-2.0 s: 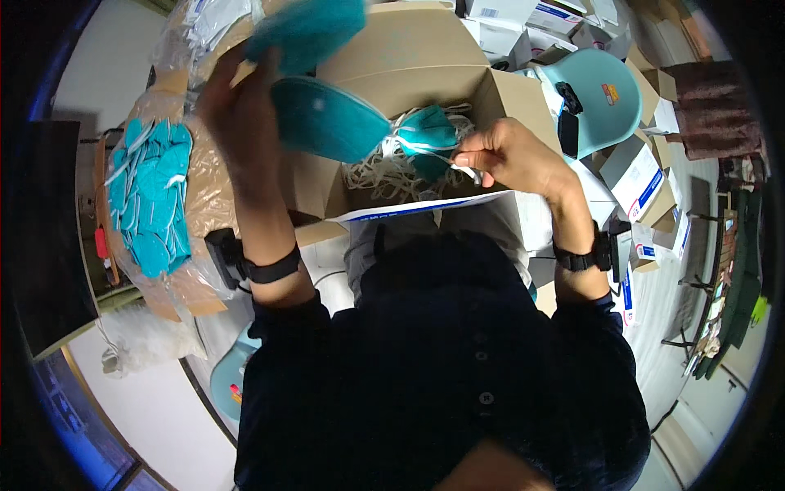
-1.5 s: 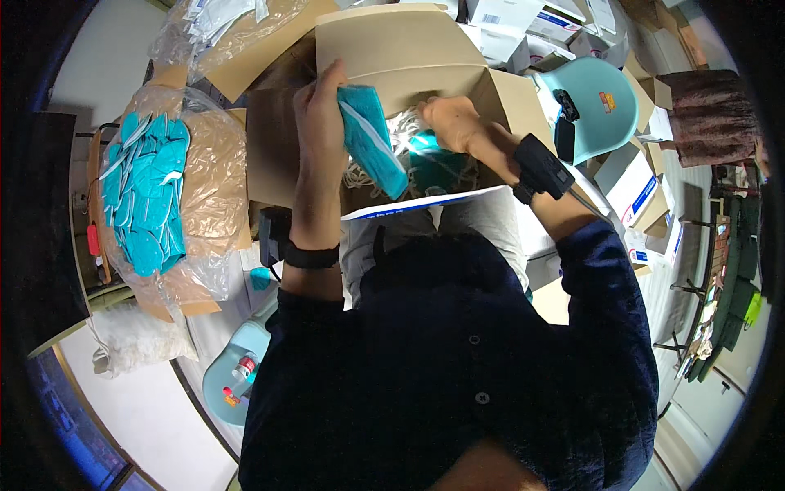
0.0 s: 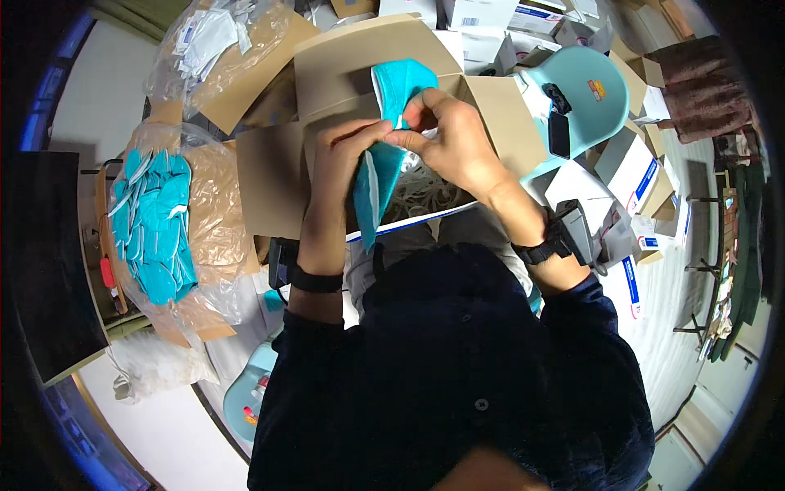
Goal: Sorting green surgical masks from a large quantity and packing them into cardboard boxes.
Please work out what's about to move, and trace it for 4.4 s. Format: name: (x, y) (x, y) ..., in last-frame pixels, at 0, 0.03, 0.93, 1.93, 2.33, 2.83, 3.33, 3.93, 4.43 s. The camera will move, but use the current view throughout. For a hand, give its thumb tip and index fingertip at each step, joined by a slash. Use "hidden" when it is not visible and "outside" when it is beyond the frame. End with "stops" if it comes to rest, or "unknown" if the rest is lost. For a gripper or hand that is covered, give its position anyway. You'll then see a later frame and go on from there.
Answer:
green folded masks: (375, 190) (375, 190) (355, 183) (331, 193) (379, 183) (333, 175) (374, 102) (155, 210) hidden
green folded mask: (401, 88) (401, 88) (361, 79) (344, 109) (415, 140) (324, 117) (383, 69) (174, 187) hidden
left hand: (383, 125)/(387, 126) (384, 125)/(387, 126) (328, 103)/(334, 106) (377, 107)/(364, 73) (361, 88)/(372, 100) (269, 92)/(306, 83) (346, 57)/(330, 60) (161, 198)/(171, 203) (174, 106)/(177, 98)
right hand: (392, 137)/(417, 124) (395, 136)/(417, 124) (406, 135)/(411, 121) (410, 152)/(406, 88) (405, 169)/(403, 162) (424, 166)/(423, 128) (393, 79)/(395, 40) (460, 222)/(456, 213) (451, 232)/(441, 226)

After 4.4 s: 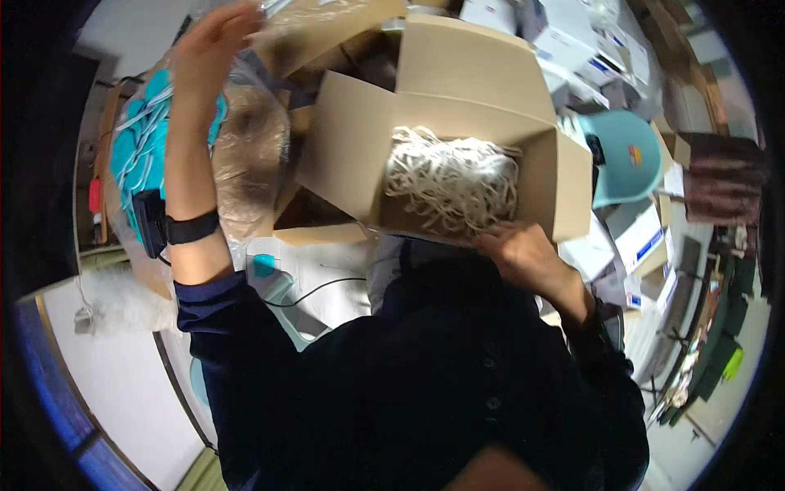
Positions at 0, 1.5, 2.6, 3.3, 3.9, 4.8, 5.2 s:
bundle of white elastic straps: (451, 179) (474, 133) (445, 112) (425, 108) (410, 93) (409, 80) (413, 55)
open white cardboard mask box: (460, 160) (481, 171) (470, 174) stops
left hand: (258, 22)/(260, 16) (516, 84)/(525, 53) (435, 76)/(466, 52) (456, 56)/(453, 40) (421, 45)/(423, 31) (428, 27)/(429, 17) outside
right hand: (499, 254)/(490, 245) (485, 273)/(494, 257) (479, 170)/(472, 152) (478, 147)/(475, 121) (450, 158)/(453, 149) (493, 154)/(476, 91) (445, 169)/(435, 169)

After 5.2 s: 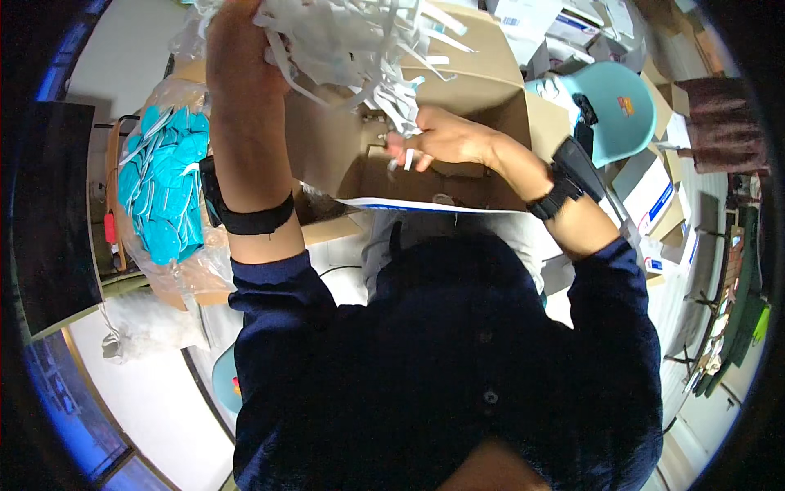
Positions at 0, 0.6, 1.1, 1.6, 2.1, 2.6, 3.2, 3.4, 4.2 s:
bundle of white elastic straps: (356, 47) (443, 46) (266, 97) (327, 157) (309, 172) stops
open white cardboard mask box: (429, 137) (429, 137) (442, 147) (448, 143) (435, 151) (420, 115) (378, 65) (362, 39) (364, 43)
left hand: outside (432, 82)/(435, 41) (203, 122)/(199, 106) (309, 169)/(282, 143) (341, 185)/(345, 135) (346, 154)/(317, 110) (311, 72)/(319, 73) (303, 65)/(319, 72) (305, 57)/(320, 71)
right hand: (399, 143)/(392, 145) (430, 82)/(419, 87) (517, 87)/(522, 52) (511, 95)/(512, 78) (508, 110)/(507, 103) (522, 61)/(483, 56) (424, 12)/(427, 14) outside/(408, 7) outside/(399, 0)

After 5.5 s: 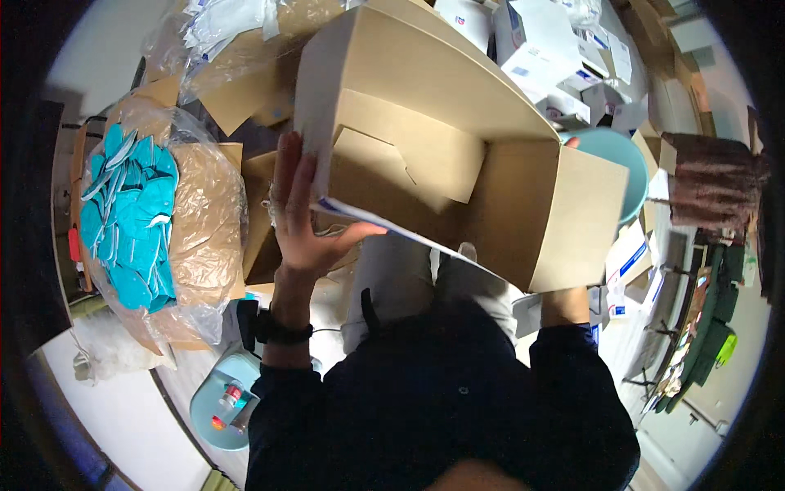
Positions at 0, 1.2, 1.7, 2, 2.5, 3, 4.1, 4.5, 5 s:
open white cardboard mask box: (429, 166) (441, 221) (497, 129) (627, 204) (627, 277) stops
white paper sheet: hidden hidden hidden hidden hidden hidden (566, 35) (565, 31) (600, 44)
left hand: (378, 221)/(314, 143) (436, 254)/(439, 252) (409, 269)/(414, 276) (440, 271)/(441, 272) (432, 259)/(434, 262) (417, 183)/(414, 182) (456, 191)/(449, 184) (457, 186)/(450, 182) (443, 182)/(438, 178)
right hand: (538, 156)/(515, 135) (480, 273)/(477, 260) (545, 239)/(536, 228) (607, 281)/(604, 268) (614, 279)/(603, 276) (521, 172)/(513, 170) (527, 43)/(541, 50) (544, 41)/(549, 44) (583, 52)/(584, 56)

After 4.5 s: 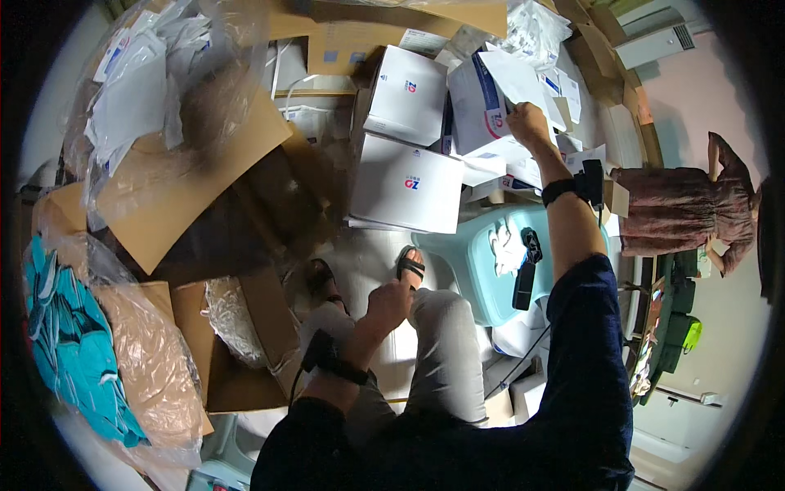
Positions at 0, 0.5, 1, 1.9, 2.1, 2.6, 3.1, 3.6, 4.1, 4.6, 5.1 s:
white paper sheet: (518, 81) (557, 95) (583, 166) (583, 166) (583, 166) (583, 166) (583, 166) (583, 166) (583, 166) (583, 166) hidden
white box of packaged masks: (406, 185) (406, 185) (406, 185) (405, 188) (405, 186) (403, 191) (406, 201) (432, 199) (426, 226) (426, 283) (476, 436)
left hand: (410, 297)/(401, 291) (393, 292)/(388, 285) (395, 291)/(388, 284) (406, 178)/(396, 149) (405, 180)/(397, 153) (398, 184)/(387, 147) (392, 177)/(393, 160) (405, 192)/(403, 181) (445, 297)/(443, 274) (367, 289)/(345, 257) (419, 428)/(427, 377)
right hand: (509, 114)/(513, 115) (558, 134)/(556, 135) (482, 128)/(509, 120) (447, 183)/(441, 169) (425, 179)/(421, 164) (411, 171)/(425, 159) (417, 189)/(432, 167) (446, 194)/(493, 173) (448, 252)/(445, 255) (477, 275)/(469, 272) (609, 366)/(605, 300)

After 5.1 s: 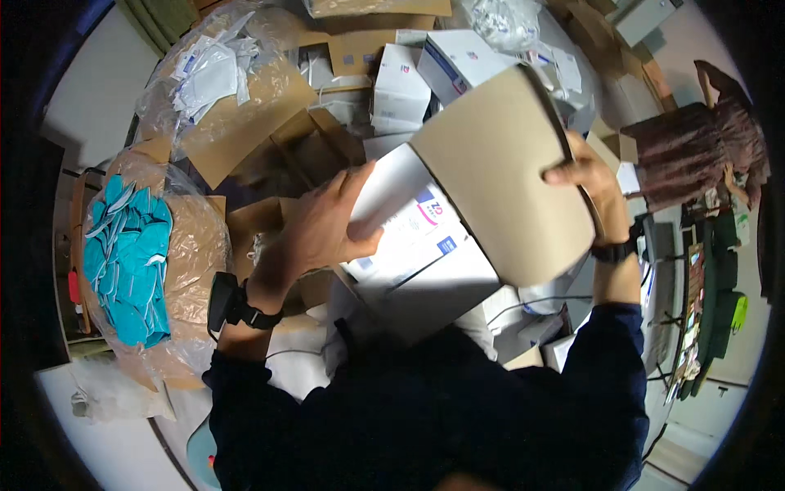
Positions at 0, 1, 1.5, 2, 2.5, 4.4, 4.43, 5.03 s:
white box of packaged masks: (423, 239) (393, 260) (351, 272) (347, 223) (401, 1) (413, 246) (407, 256) (399, 306)
left hand: (374, 229)/(367, 160) (288, 214)/(281, 195) (286, 269)/(293, 245) (287, 233)/(294, 213) (235, 81)/(273, 50) (328, 199)/(326, 191) (324, 201)/(321, 193) (350, 243)/(345, 235)
right hand: (550, 175)/(530, 132) (518, 230)/(514, 180) (567, 304)/(561, 286) (586, 207)/(570, 218) outside (482, 208)/(463, 234) (477, 208)/(459, 238) (462, 233)/(461, 241)

